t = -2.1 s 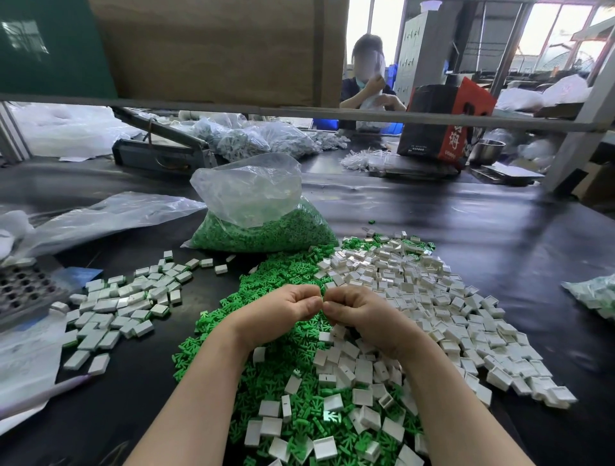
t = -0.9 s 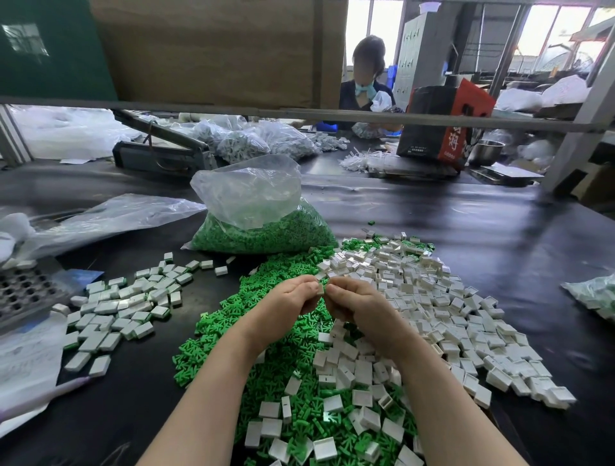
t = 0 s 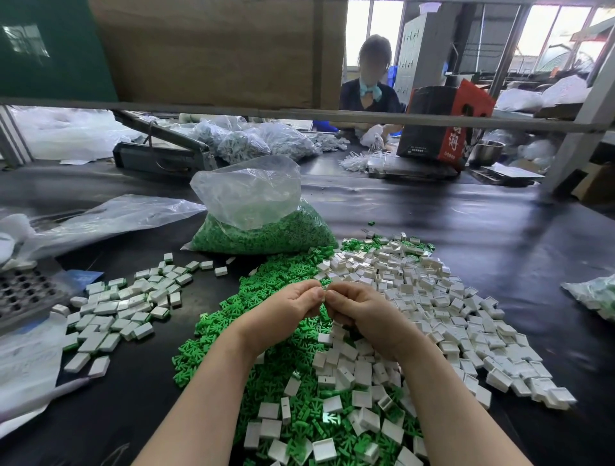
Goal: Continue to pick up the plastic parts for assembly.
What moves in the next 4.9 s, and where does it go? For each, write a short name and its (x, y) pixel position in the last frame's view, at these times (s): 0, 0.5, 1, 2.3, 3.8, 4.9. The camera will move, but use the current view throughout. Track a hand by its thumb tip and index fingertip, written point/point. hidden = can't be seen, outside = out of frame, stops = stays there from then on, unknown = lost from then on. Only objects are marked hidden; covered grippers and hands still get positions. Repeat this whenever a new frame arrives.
white plastic housing: (321, 293) (318, 287) (325, 279) hidden (320, 282) (321, 281)
left hand: (325, 290)/(333, 306) (323, 288)/(327, 290) (329, 284)/(332, 276) (324, 278)/(331, 287) (324, 284)/(326, 294) (325, 287)/(329, 288)
right hand: (321, 295)/(318, 311) (321, 287)/(321, 304) (335, 260)/(318, 305) (324, 271)/(311, 291) (325, 279)/(316, 300) (324, 277)/(316, 301)

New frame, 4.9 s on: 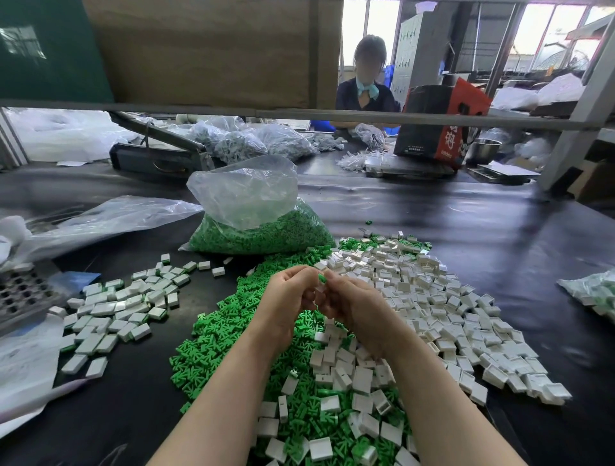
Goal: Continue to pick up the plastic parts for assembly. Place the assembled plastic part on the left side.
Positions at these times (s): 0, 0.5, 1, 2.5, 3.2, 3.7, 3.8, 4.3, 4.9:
white plastic housing: (318, 280) hidden hidden (321, 274) (328, 282) (220, 274) (180, 274) (190, 278) hidden
left hand: (322, 286)/(326, 287) (324, 283)/(329, 289) (323, 286)/(326, 292) (322, 276)/(328, 271) (320, 282)/(330, 277) (219, 272)/(220, 268) (179, 282)/(180, 277) (193, 278)/(193, 269) (315, 296)/(316, 281)
right hand: (321, 276)/(314, 299) (318, 277)/(307, 294) (321, 281)/(308, 291) (327, 271)/(321, 288) (323, 289)/(328, 296) (341, 277)/(339, 277) (351, 274)/(350, 273) (383, 292)/(388, 289) (382, 286)/(382, 280)

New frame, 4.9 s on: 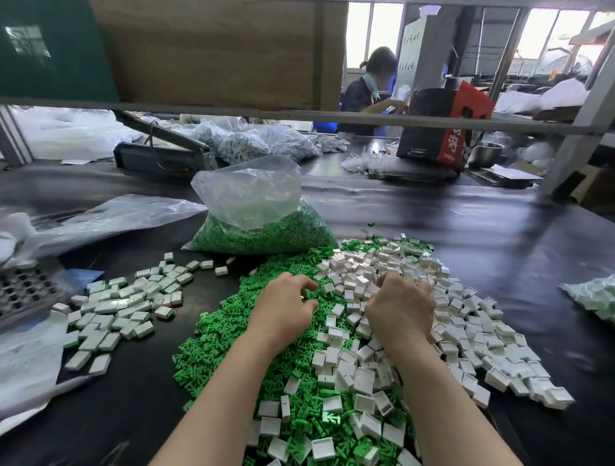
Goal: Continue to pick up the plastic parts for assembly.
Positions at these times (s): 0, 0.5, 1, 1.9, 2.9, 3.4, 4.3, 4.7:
white plastic housing: hidden (327, 272) (315, 259) (313, 262) (320, 268) (319, 276) (319, 285) (319, 290)
left hand: (317, 296)/(318, 281) (329, 278)/(325, 272) (319, 262)/(316, 254) (312, 262)/(311, 262) (322, 271)/(320, 268) (318, 276)/(321, 274) (320, 284)/(317, 304) (320, 288)/(317, 306)
right hand: (385, 288)/(385, 282) (331, 269)/(330, 269) (304, 312)/(302, 305) (325, 279)/(325, 276) (330, 267)/(330, 269) (327, 278)/(322, 297) (325, 291)/(329, 308) (324, 294)/(329, 312)

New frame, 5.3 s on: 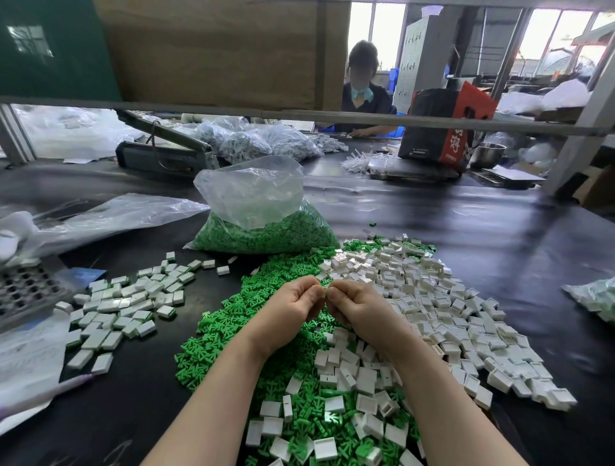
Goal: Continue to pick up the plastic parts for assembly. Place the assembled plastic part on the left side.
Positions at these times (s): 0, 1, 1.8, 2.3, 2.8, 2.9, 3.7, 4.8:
white plastic housing: (321, 289) (330, 278) (333, 279) (333, 276) (332, 278) (331, 278) (327, 281) hidden
green plastic insert: (326, 285) (336, 278) (338, 280) (337, 276) (335, 277) hidden hidden hidden
left hand: (322, 288)/(321, 306) (332, 283)/(337, 272) (335, 284)/(340, 272) (332, 281)/(339, 272) (332, 279)/(338, 270) (332, 281)/(335, 272) (324, 281)/(328, 274) (305, 279)/(311, 274)
right hand: (325, 293)/(329, 310) (338, 263)/(321, 302) (340, 265)/(322, 290) (341, 266)/(322, 290) (332, 274)/(321, 283) (332, 279)/(330, 283) (329, 278)/(331, 288) (386, 286)/(385, 276)

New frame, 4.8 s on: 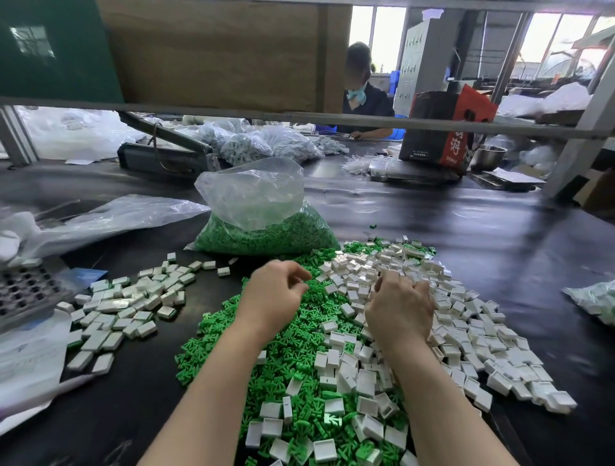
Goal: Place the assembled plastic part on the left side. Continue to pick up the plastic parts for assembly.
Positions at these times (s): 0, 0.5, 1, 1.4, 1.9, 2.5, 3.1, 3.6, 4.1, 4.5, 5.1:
white plastic housing: hidden hidden (322, 272) (299, 267) (299, 269) (304, 269) (316, 277) (316, 272) (320, 274) (324, 276) (318, 269)
green plastic insert: hidden hidden hidden hidden hidden hidden (331, 279) (334, 267) stops
left hand: (305, 280)/(311, 275) (318, 304)/(321, 285) (325, 280)/(318, 271) (305, 274)/(298, 259) (310, 275)/(300, 271) (311, 274)/(306, 268) (325, 284)/(317, 278) (325, 280)/(319, 274) (328, 277)/(324, 272) (331, 276)/(328, 272) (324, 274)/(322, 265)
right hand: (386, 288)/(385, 278) (372, 283)/(377, 278) (329, 271)/(331, 267) (290, 317)/(288, 299) (297, 315)/(291, 295) (308, 311)/(310, 306) (334, 272)/(337, 266) (340, 266)/(334, 265) stops

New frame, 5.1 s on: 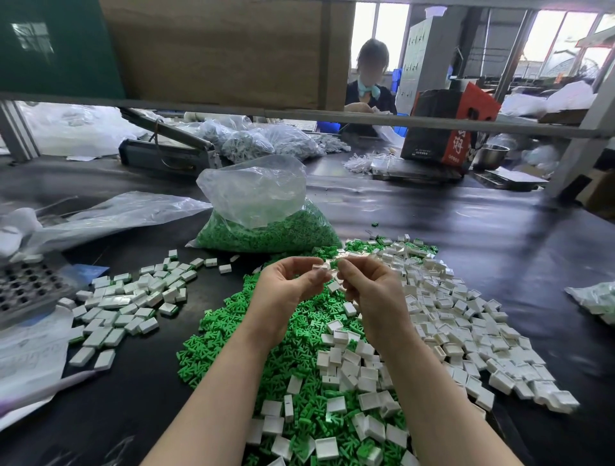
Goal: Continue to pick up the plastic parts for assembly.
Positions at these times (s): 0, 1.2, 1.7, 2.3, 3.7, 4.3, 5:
white plastic housing: (320, 267) (326, 272) (325, 285) (321, 297) (321, 278) (321, 282) (323, 288)
green plastic insert: (335, 263) (331, 271) (329, 282) (326, 293) (330, 278) (326, 281) (329, 284)
left hand: (327, 271)/(324, 263) (327, 272)/(327, 269) (323, 286)/(328, 280) (321, 298)/(326, 292) (320, 277)/(325, 272) (321, 282)/(325, 276) (320, 287)/(327, 282)
right hand: (338, 263)/(337, 265) (332, 271)/(333, 285) (327, 286)/(329, 301) (324, 298)/(329, 313) (332, 278)/(331, 295) (328, 282)/(331, 297) (327, 290)/(329, 309)

